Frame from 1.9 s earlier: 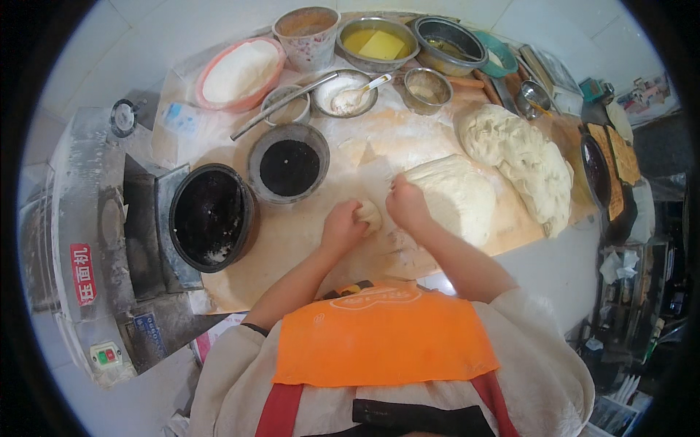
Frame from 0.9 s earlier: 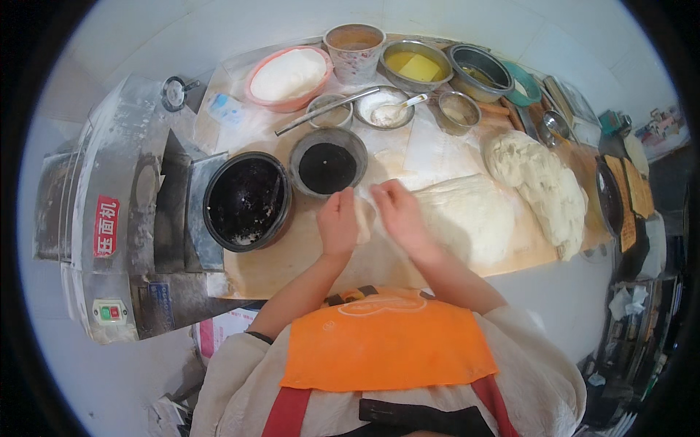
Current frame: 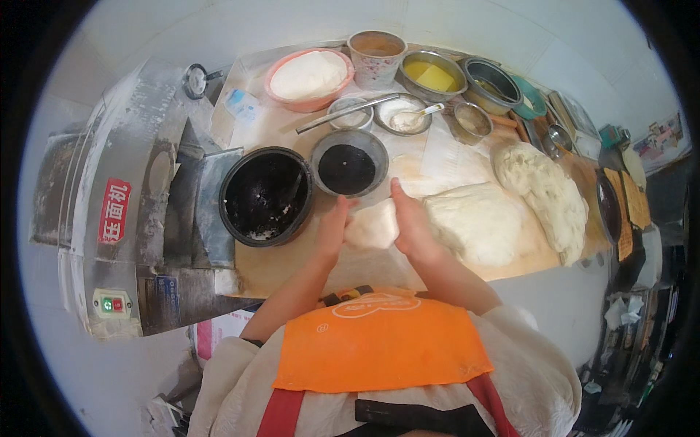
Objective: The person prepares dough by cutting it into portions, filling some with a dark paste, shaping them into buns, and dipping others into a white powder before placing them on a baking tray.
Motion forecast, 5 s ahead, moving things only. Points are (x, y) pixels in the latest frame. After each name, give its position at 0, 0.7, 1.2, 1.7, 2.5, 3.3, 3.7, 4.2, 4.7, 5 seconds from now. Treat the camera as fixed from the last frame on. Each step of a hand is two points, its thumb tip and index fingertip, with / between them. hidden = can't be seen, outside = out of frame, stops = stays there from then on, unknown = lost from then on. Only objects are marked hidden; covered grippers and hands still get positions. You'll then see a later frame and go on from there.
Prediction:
dough piece for filled bun: (372, 226) (270, 258) (216, 241) (217, 213) (227, 212) (229, 209) (229, 208) (230, 207) (266, 205) (268, 207)
metal spoon: hidden hidden hidden hidden hidden hidden hidden (286, 199) (262, 180) (284, 199)
left hand: (344, 197)/(358, 210) (272, 268)/(265, 244) (199, 243)/(211, 226) (201, 209)/(210, 200) (218, 205)/(220, 199) (218, 204)/(220, 197) (215, 201)/(221, 196) (220, 198)/(226, 193) (240, 199)/(259, 188) (246, 197)/(266, 188)
right hand: (397, 179)/(379, 196) (298, 187)/(293, 181) (303, 195)/(309, 192) (275, 208)/(270, 205) (294, 209)/(288, 209) (294, 194)/(292, 192) (297, 221)/(291, 222) (294, 181)/(293, 187) (291, 190)/(281, 182) (303, 189)/(297, 189)

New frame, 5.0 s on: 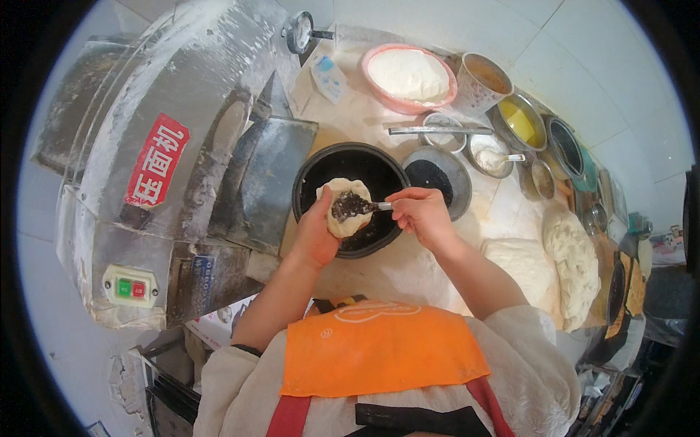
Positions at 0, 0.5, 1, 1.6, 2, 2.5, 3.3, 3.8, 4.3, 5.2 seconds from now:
dough piece for filled bun: (347, 206) (318, 199) (315, 201) (326, 207) (350, 209) (348, 214) (330, 207) (330, 206) (342, 218) (366, 215)
metal spoon: (372, 206) (369, 213) (367, 219) (385, 190) (377, 180) (376, 209) (379, 187) (386, 188) (371, 222) (371, 222)
left hand: (325, 187)/(348, 184) (301, 184)/(313, 178) (297, 186)/(306, 180) (310, 190)/(322, 186) (322, 192)/(348, 184) (327, 194)/(346, 186) (305, 186)/(328, 181) (330, 200)/(328, 183) (344, 213)/(350, 195) (362, 214)/(372, 195)
right hand: (397, 204)/(389, 201) (386, 204)/(386, 201) (379, 221)/(372, 219) (404, 187)/(394, 184) (405, 201)/(399, 192) (401, 206)/(392, 204) (407, 189)/(396, 180) (408, 206)/(407, 197) (370, 232)/(370, 215) (388, 213)/(385, 183)

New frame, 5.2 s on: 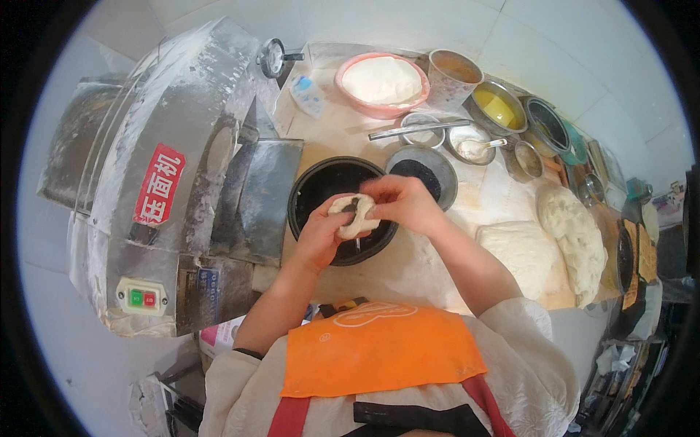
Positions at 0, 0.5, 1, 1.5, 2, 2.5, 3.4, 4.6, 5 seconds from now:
dough piece for filled bun: (354, 215) (372, 210) (420, 212) (433, 222) (435, 239) (403, 177) (473, 414) outside outside
left hand: (350, 215)/(358, 197) (356, 209)/(351, 173) (404, 206)/(409, 189) (409, 192)/(429, 192) (406, 217)/(428, 218) (399, 243)/(404, 244) (498, 399)/(491, 395) outside outside
right hand: (374, 211)/(367, 183) (395, 210)/(391, 204) (440, 209)/(443, 205) (455, 227)/(454, 216) (434, 250)/(428, 224) (404, 185)/(402, 168) (463, 410)/(486, 416) outside outside

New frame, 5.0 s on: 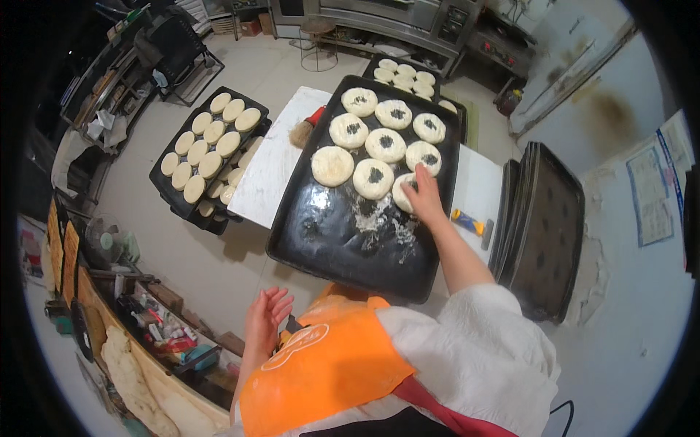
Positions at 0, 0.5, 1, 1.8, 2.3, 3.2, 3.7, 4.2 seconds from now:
white plastic dough scraper: hidden hidden hidden outside outside (162, 432) (175, 418) (216, 431)
flat dough slab: (199, 430) (199, 430) (199, 430) (199, 430) (199, 430) outside outside outside
left hand: (260, 291)/(276, 289) (251, 323)/(263, 316) (244, 429)/(245, 422) outside outside outside outside outside
right hand: (396, 195)/(415, 170) (356, 178)/(359, 159) (202, 376)/(196, 376) outside outside (170, 413)/(168, 410) (177, 401)/(179, 399) (214, 403)/(212, 408)

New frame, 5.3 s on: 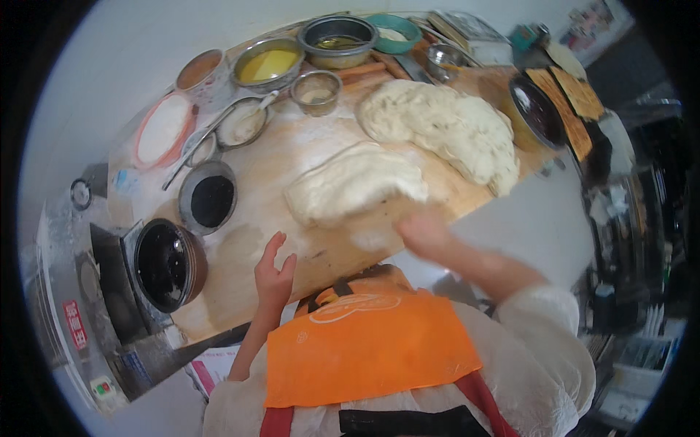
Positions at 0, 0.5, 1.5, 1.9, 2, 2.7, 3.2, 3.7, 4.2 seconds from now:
white plastic dough scraper: (378, 232) (328, 239) (344, 210) (312, 234) (303, 233) (299, 195) (368, 207) (338, 212) (285, 217)
flat dough slab: (354, 184) (354, 184) (345, 186) (335, 197) (332, 196) (323, 187) stops
small dough portion: hidden hidden hidden hidden hidden (266, 245) (284, 157) stops
left hand: (290, 259)/(280, 237) (274, 260)/(250, 232) (297, 251)/(281, 213) (270, 274)/(244, 234) (279, 263)/(257, 225) (264, 253)/(258, 234) (303, 221)/(275, 180) (257, 269)/(234, 231) (279, 244)/(269, 217)
right hand: (391, 231)/(388, 226) (366, 235)/(357, 229) (356, 224)/(354, 221) (319, 246)/(321, 237) (308, 242)/(311, 234) (305, 198)/(307, 196) (372, 217)/(372, 211) (343, 227)/(342, 223) (295, 227)/(298, 226)

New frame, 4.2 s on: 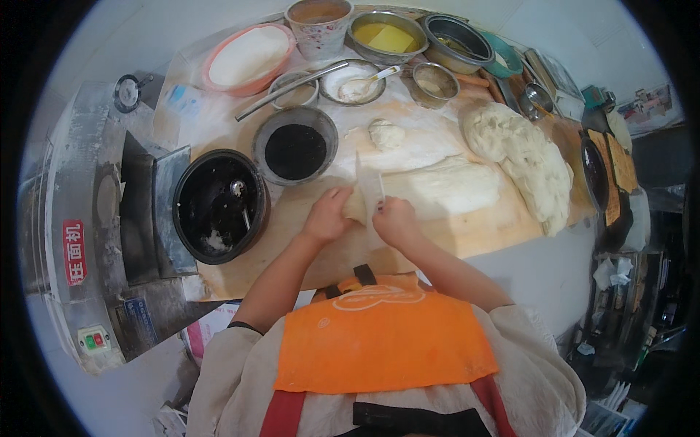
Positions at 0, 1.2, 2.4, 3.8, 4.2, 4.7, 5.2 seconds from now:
white plastic dough scraper: (370, 194) (414, 209) (469, 212) (495, 207) (495, 220) stops
flat dough slab: (443, 188) (443, 188) (461, 184) (447, 192) stops
small dough portion: (352, 204) hidden (304, 228) stops
small dough portion: hidden hidden hidden (435, 101) (442, 131) stops
left hand: (352, 220)/(350, 188) (366, 230)/(351, 181) (410, 206)/(415, 175) (421, 134)/(439, 109) (406, 144)/(418, 118) (440, 101)/(451, 92) (421, 220)/(420, 180)
right hand: (379, 208)/(380, 207) (423, 219)/(421, 215) (471, 221)/(468, 217) (498, 214)/(498, 210) (498, 228)/(496, 223) stops

